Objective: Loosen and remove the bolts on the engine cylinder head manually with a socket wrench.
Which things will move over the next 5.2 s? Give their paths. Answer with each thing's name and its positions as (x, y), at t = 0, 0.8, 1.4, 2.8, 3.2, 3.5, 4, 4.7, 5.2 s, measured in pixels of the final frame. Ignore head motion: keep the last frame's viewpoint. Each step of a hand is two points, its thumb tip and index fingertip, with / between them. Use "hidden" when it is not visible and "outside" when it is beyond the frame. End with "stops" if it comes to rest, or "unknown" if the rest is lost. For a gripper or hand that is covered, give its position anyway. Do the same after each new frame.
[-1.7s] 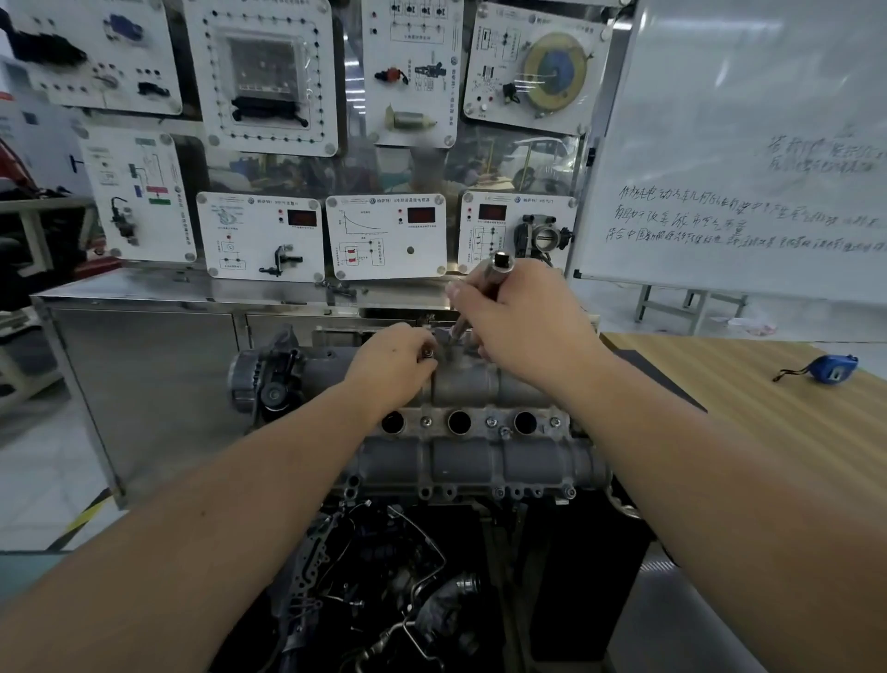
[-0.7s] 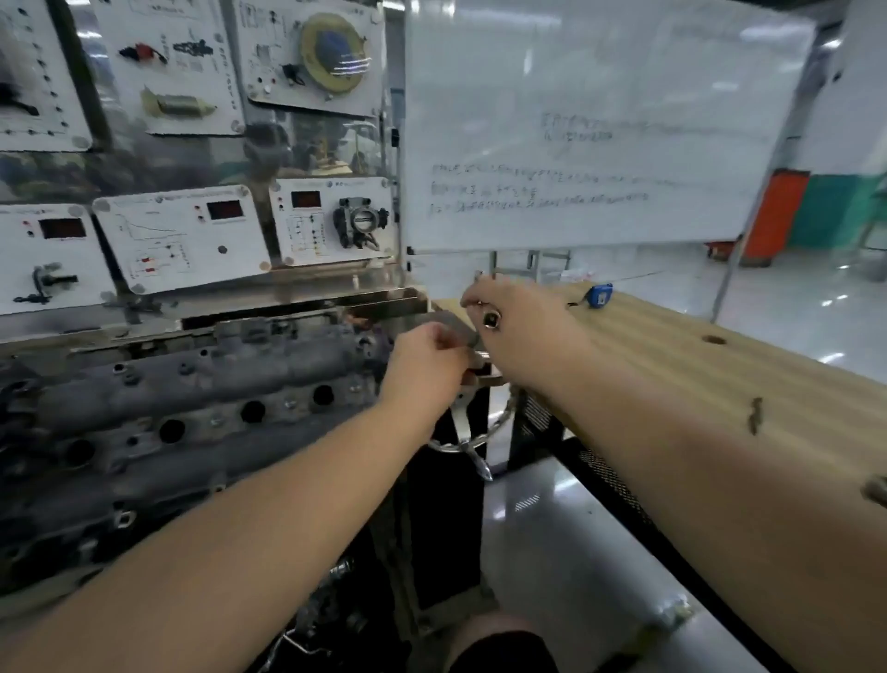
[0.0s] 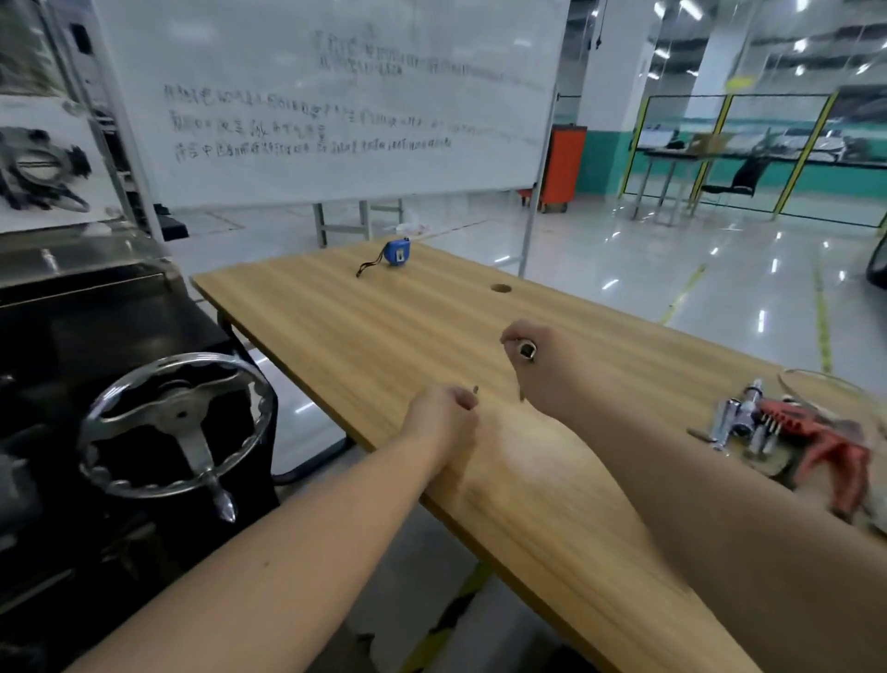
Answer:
metal socket wrench extension bar: (527, 352) (430, 337) outside outside outside outside outside outside outside
left hand: (471, 410)/(479, 403) (415, 428)/(415, 405) outside outside outside outside outside outside outside
right hand: (515, 346)/(499, 350) (411, 336)/(397, 336) outside outside outside outside outside outside outside

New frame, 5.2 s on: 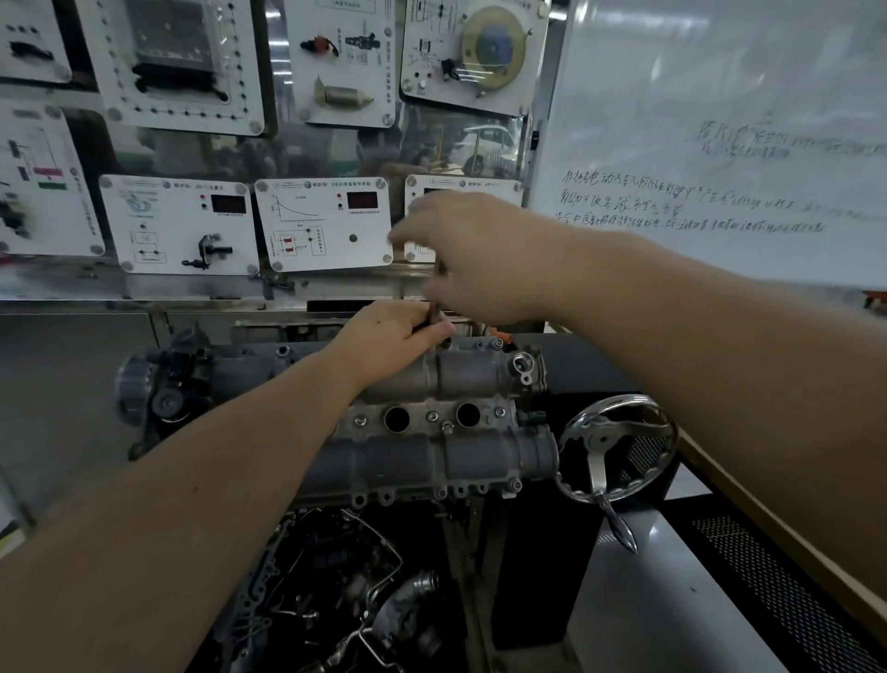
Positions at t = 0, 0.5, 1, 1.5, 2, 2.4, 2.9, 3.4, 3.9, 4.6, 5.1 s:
metal socket wrench extension bar: (437, 300) (436, 285) (425, 282) (426, 278) (425, 304) (459, 295) (460, 285) (444, 295) stops
left hand: (447, 323)/(429, 343) (448, 319)/(446, 331) (446, 323)/(439, 345) (450, 329)/(442, 345) (445, 335)/(426, 352) (455, 336)/(455, 341) (456, 335)/(447, 344) (447, 344)/(442, 338) (450, 338)/(448, 338) (448, 334)/(453, 338) (451, 336)/(453, 343)
right hand: (436, 271)/(405, 254) (439, 253)/(408, 251) (440, 271)/(450, 273) (428, 294)/(371, 257) (402, 260)/(421, 285) (445, 251)/(456, 294) (453, 229)/(458, 274) (424, 245)/(427, 292) (467, 248)/(440, 256) (447, 273)/(413, 260) (454, 275)/(407, 258)

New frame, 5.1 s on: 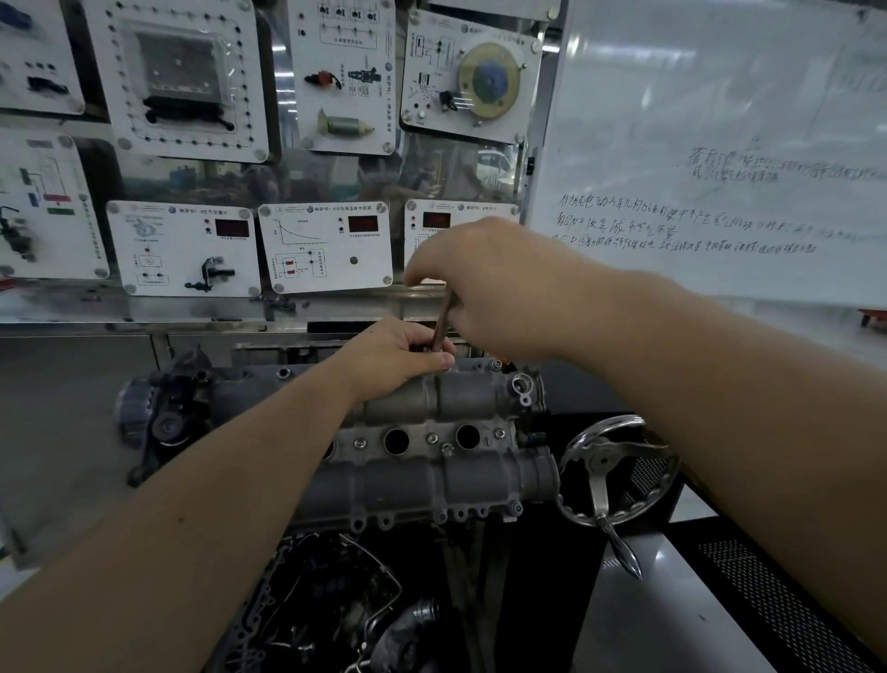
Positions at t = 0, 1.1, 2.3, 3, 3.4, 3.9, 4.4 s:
metal socket wrench extension bar: (445, 312) (438, 313) (438, 311) (447, 312) (450, 310) (448, 305) (438, 339)
right hand: (453, 299)/(406, 283) (411, 276)/(449, 275) (473, 290)/(432, 301) (421, 270)/(468, 283) (479, 287)/(416, 287) (461, 251)/(445, 258) (456, 273)/(445, 284)

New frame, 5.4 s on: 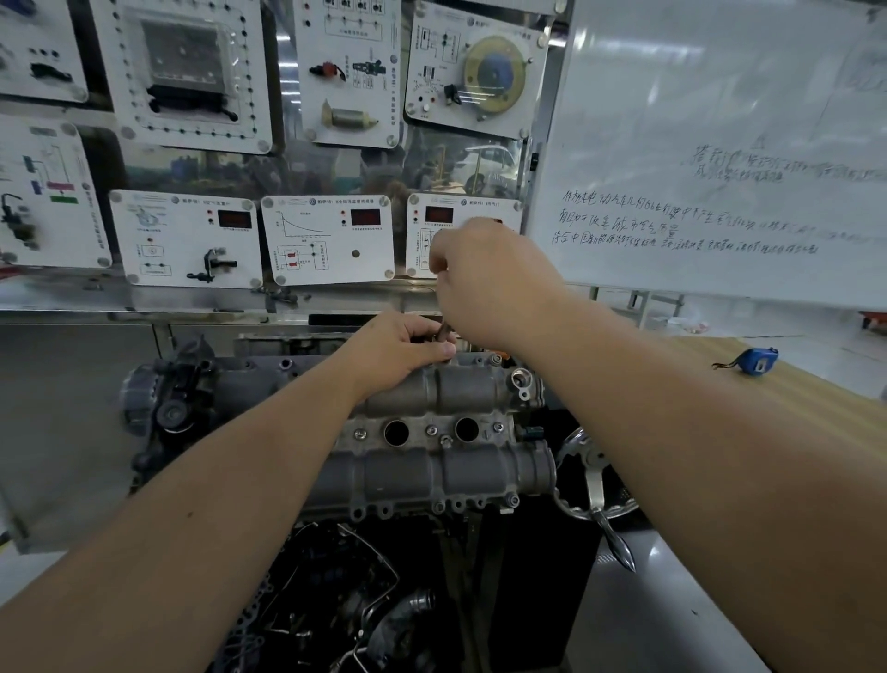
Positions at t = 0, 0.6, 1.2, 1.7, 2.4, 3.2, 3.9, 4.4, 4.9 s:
metal socket wrench extension bar: (443, 330) (445, 302) (459, 311) (458, 303) (455, 306) (458, 300) (462, 304) (459, 304) (452, 303)
right hand: (451, 266)/(435, 260) (487, 270)/(460, 294) (467, 245)/(489, 269) (457, 238)/(500, 258) (470, 258)/(486, 280) (457, 289)/(444, 267) (460, 242)/(502, 263) (447, 251)/(492, 267) (431, 243)/(477, 263)

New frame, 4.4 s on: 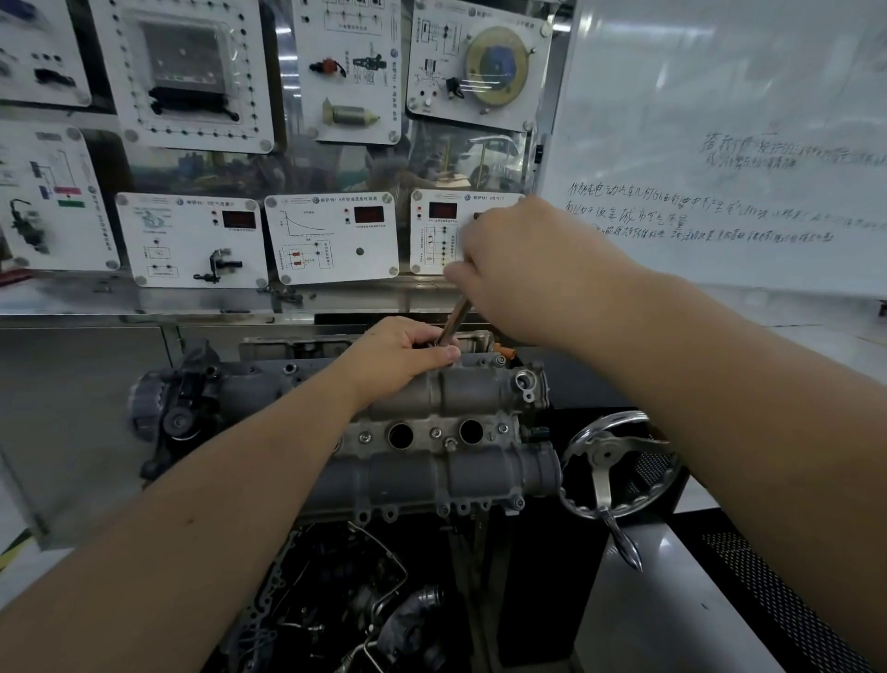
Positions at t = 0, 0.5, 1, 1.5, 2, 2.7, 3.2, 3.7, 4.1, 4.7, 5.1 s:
metal socket wrench extension bar: (460, 309) (454, 308) (454, 306) (452, 306) (451, 307) (453, 309) (457, 309) (456, 311) (452, 330) (446, 338) (464, 314)
left hand: (458, 346)/(464, 351) (458, 346)/(466, 349) (455, 344)/(462, 352) (459, 344)/(465, 346) (459, 344)/(462, 351) (459, 344)/(461, 354) (461, 344)/(464, 348) (459, 343)/(460, 355) (464, 347)/(468, 351) (441, 351)/(428, 365) (454, 347)/(441, 352)
right hand: (447, 258)/(492, 274) (431, 251)/(477, 270) (438, 256)/(490, 275) (424, 255)/(485, 264) (433, 258)/(475, 265) (472, 270)/(440, 291) (474, 272)/(450, 291) (477, 271)/(456, 293) (474, 277)/(478, 282) (470, 310)/(438, 318) (462, 254)/(507, 286)

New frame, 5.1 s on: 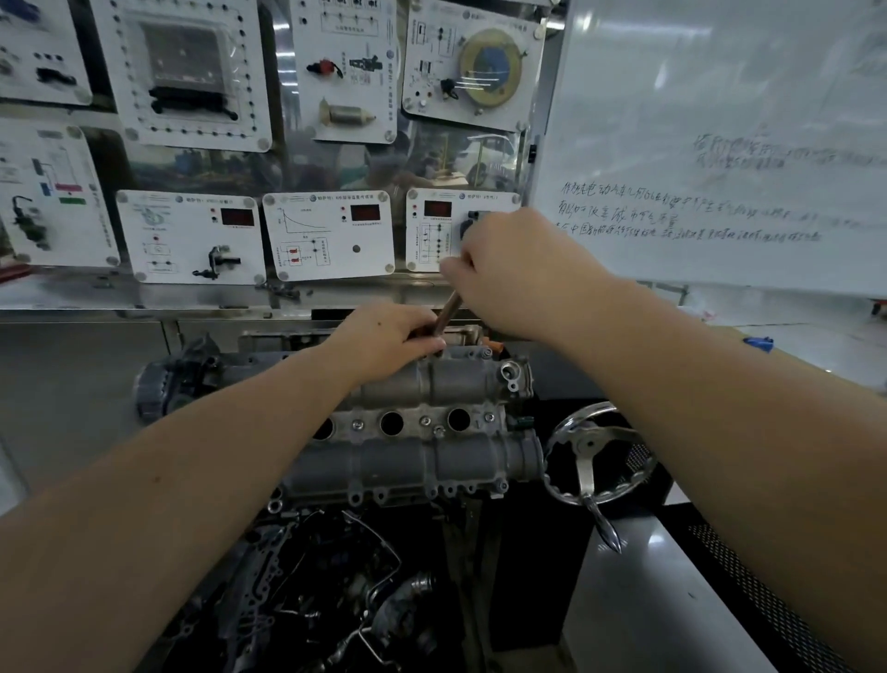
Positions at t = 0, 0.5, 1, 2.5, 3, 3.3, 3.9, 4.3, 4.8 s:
metal socket wrench extension bar: (450, 307) (451, 303) (441, 302) (439, 291) (440, 319) (440, 320) (437, 323) (433, 325) (440, 314)
left hand: (442, 339)/(430, 344) (442, 334)/(427, 345) (439, 337)/(421, 347) (440, 334)/(425, 349) (443, 330)/(421, 352) (444, 330)/(419, 350) (440, 332)/(414, 358) (438, 332)/(412, 359) (443, 334)/(421, 357)
right hand: (446, 250)/(487, 280) (438, 270)/(455, 263) (453, 293)/(434, 280) (433, 280)/(421, 265) (445, 248)/(460, 278) (447, 248)/(462, 277) (441, 250)/(456, 279) (429, 252)/(448, 280) (444, 262)/(460, 287)

